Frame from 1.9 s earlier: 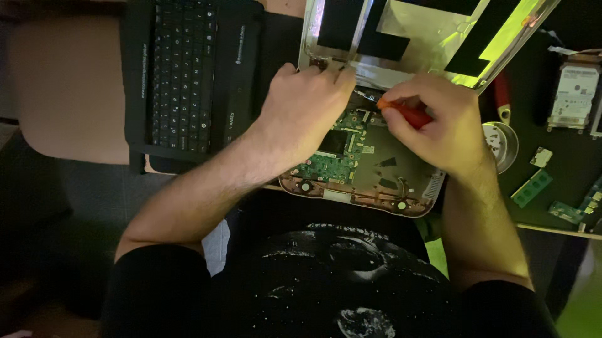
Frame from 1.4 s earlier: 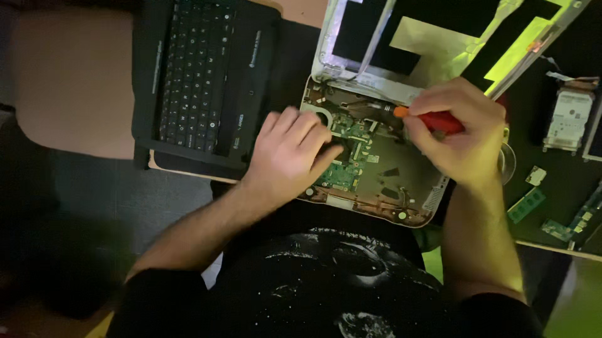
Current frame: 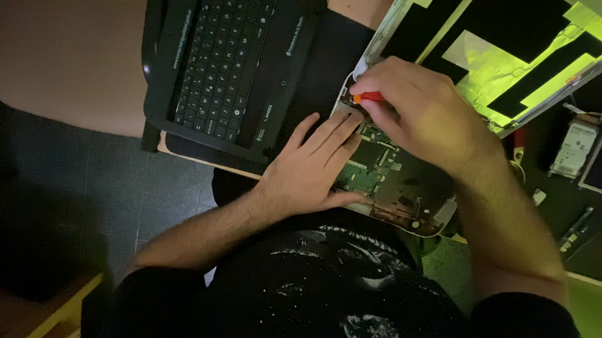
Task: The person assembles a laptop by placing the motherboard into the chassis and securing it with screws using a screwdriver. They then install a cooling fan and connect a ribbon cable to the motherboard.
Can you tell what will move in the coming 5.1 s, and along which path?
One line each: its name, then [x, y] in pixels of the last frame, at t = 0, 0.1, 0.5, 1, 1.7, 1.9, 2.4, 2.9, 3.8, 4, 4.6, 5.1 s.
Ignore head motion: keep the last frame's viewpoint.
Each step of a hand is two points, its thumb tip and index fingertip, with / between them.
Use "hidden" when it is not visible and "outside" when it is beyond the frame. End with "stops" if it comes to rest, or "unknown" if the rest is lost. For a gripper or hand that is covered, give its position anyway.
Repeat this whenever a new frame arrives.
red-orange screwdriver: [369, 98] [369, 97] [369, 98] [368, 92] [455, 181] [452, 210] [446, 211] [455, 212] [476, 210] [467, 210] [457, 209] [463, 182]
left hand: [368, 202]/[357, 137] [369, 201]/[356, 136] [368, 198]/[356, 137] [368, 198]/[357, 135] [369, 197]/[354, 139] [369, 197]/[360, 135] [369, 192]/[364, 137] [363, 170]/[363, 134] [337, 153]/[350, 150] [347, 162]/[350, 152] [353, 166]/[355, 152] [361, 165]/[364, 145]
right hand: [363, 102]/[354, 91] [362, 99]/[355, 93] [364, 100]/[355, 94] [362, 90]/[365, 97] [444, 176]/[463, 165] [443, 204]/[473, 199] [437, 202]/[459, 202] [432, 206]/[472, 193] [465, 203]/[474, 192] [459, 214]/[480, 195] [446, 223]/[462, 216] [450, 214]/[464, 216]

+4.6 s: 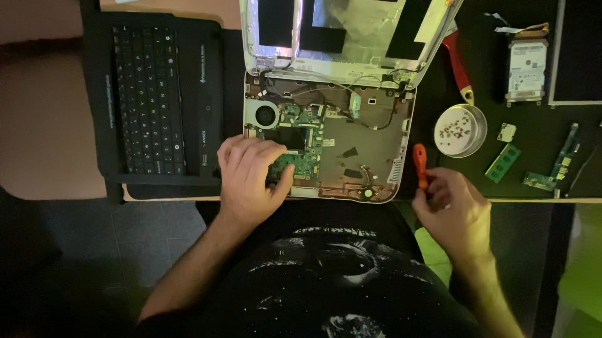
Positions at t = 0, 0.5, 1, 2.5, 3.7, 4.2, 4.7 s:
red-orange screwdriver: [421, 171] [415, 140] stops
green RAM stick: [502, 162] [502, 162] [506, 162] [336, 197] [271, 140] [275, 146] [278, 144]
left hand: [292, 162]/[287, 148] [297, 159]/[289, 139] [310, 165]/[298, 145] [306, 197]/[306, 190] [277, 165]/[260, 140] [271, 159]/[268, 130] [273, 155]/[269, 131]
right hand: [418, 189]/[428, 177] [414, 178]/[425, 176] [493, 171]/[511, 177] [308, 194]/[304, 193] [282, 135]/[275, 131] stops

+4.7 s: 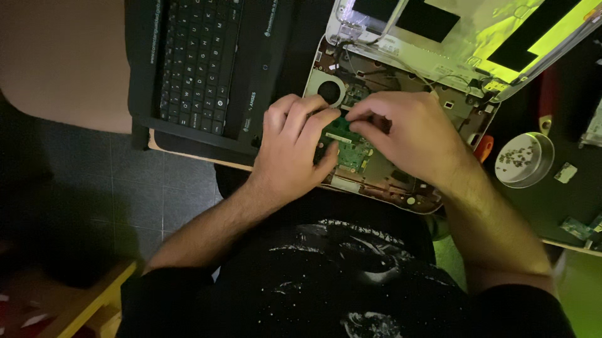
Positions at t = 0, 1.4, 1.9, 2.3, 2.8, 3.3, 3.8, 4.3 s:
left hand: [330, 138]/[339, 112] [332, 138]/[338, 117] [333, 139]/[338, 117] [333, 139]/[338, 117] [337, 144]/[337, 121] [346, 173]/[333, 135] [332, 182]/[324, 170] [344, 178]/[337, 169]
right hand: [354, 122]/[348, 117] [353, 121]/[349, 119] [353, 123]/[349, 121] [357, 119]/[351, 116] [357, 123]/[362, 117] [405, 211]/[418, 196] [414, 205]/[414, 208] [420, 206]/[421, 213]

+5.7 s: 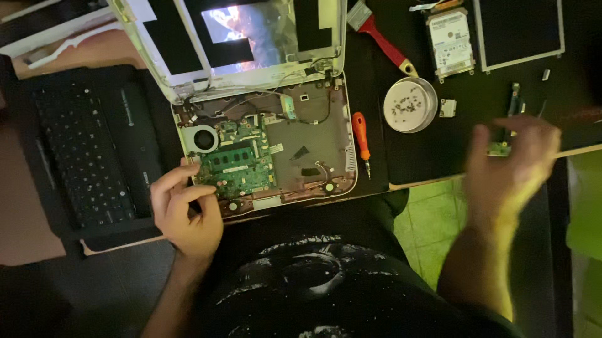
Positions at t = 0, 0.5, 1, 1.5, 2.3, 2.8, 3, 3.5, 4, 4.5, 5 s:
L-shaped port circuit board: [511, 127] [498, 123] [506, 122] [521, 130] [348, 138] [347, 139] [336, 140] [326, 148] [330, 148] [333, 144] [334, 144]
left hand: [197, 184]/[211, 187] [279, 208]/[267, 205] [266, 203]/[259, 207] [262, 206]/[258, 212] [317, 196]/[306, 161] [312, 180]/[311, 154] [316, 176]/[316, 165] [317, 182]/[314, 168] [325, 179]/[322, 166] [328, 176]/[324, 162] [327, 175]/[327, 153]
right hand: [484, 122]/[499, 127] [499, 129]/[518, 116] [506, 129]/[525, 119] [524, 127]/[535, 102] [348, 144]/[370, 97] [350, 142]/[367, 102] [335, 148]/[350, 106] [383, 142]/[386, 138] [371, 143]/[374, 141] [365, 146]/[366, 143] [364, 145]/[366, 143]

